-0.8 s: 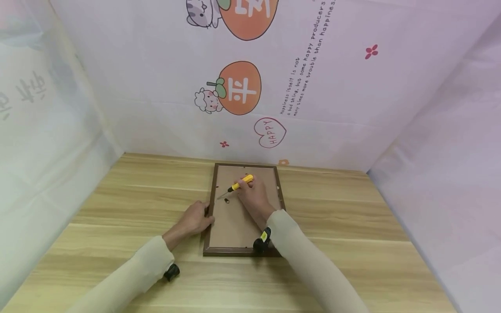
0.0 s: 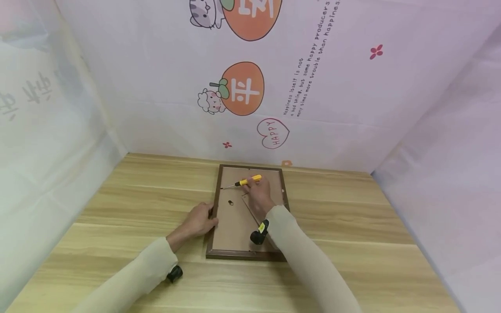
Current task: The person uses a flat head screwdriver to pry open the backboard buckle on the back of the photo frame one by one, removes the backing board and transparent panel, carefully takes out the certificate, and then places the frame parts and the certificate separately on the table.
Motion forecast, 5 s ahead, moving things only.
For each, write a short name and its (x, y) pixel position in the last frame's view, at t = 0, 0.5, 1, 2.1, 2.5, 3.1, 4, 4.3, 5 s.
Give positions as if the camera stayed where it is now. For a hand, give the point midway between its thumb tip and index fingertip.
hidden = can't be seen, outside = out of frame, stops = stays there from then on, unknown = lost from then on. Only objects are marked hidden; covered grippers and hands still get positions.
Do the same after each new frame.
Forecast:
yellow-handled screwdriver: (243, 182) (243, 182) (234, 175) (234, 174) (240, 181) (230, 173) (236, 178) (241, 184) (273, 183)
right hand: (254, 178) (253, 179) (239, 171) (240, 170) (249, 175) (233, 169) (243, 175) (250, 185) (283, 185)

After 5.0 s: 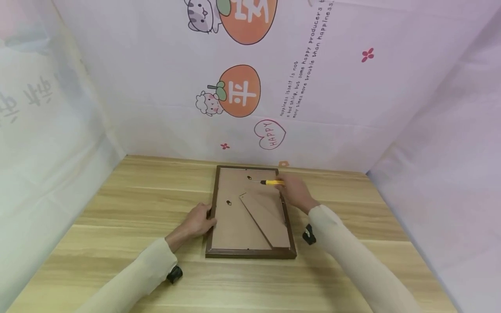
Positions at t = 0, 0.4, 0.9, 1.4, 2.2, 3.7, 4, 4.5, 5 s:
yellow-handled screwdriver: (270, 183) (306, 184) (343, 202) (356, 209) (365, 211) (365, 208) (366, 210) stops
right hand: (280, 185) (316, 187) (355, 208) (368, 217) (376, 221) (376, 213) (352, 203) (311, 211) (290, 226)

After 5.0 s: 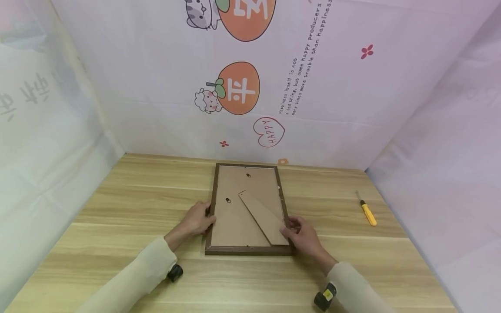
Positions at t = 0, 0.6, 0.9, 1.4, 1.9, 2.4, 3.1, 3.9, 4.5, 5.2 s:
brown wooden photo frame: (249, 208) (246, 210) (246, 212) (246, 218) (244, 224) (244, 229) (245, 228) (248, 224) (250, 218) (252, 217)
brown backing board with stand: (249, 207) (246, 209) (246, 211) (246, 217) (244, 223) (244, 228) (245, 227) (248, 223) (250, 217) (252, 215)
left hand: (221, 212) (219, 215) (213, 210) (202, 194) (202, 187) (205, 195) (204, 201) (203, 209) (203, 216) (203, 222)
right hand: (290, 224) (290, 224) (291, 224) (298, 222) (297, 219) (294, 216) (296, 208) (310, 211) (305, 215) (307, 213)

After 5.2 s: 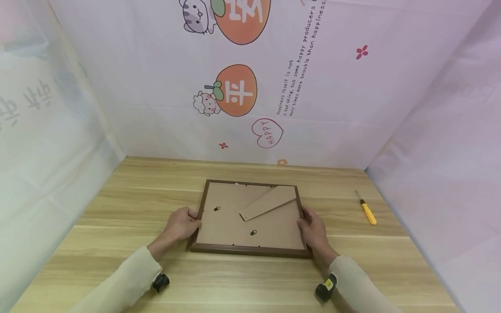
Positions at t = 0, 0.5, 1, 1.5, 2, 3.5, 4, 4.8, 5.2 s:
right hand: (306, 213) (306, 212) (305, 211) (283, 201) (250, 215) (247, 215) (248, 215) (248, 210) (247, 215)

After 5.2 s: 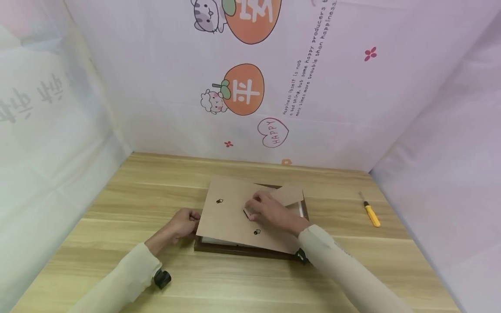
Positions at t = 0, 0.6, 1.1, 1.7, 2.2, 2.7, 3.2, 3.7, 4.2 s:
right hand: (252, 214) (247, 221) (247, 222) (263, 222) (285, 213) (291, 209) (289, 208) (287, 208) (294, 200)

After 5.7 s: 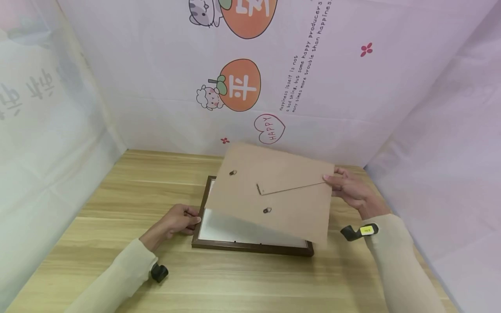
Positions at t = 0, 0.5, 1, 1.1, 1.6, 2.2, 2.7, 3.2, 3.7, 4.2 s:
brown backing board with stand: (273, 191) (306, 179) (332, 184) (335, 186) (341, 196) (335, 204) stops
right hand: (331, 176) (360, 182) (379, 203) (381, 207) (379, 220) (370, 226) (367, 229) (370, 235) stops

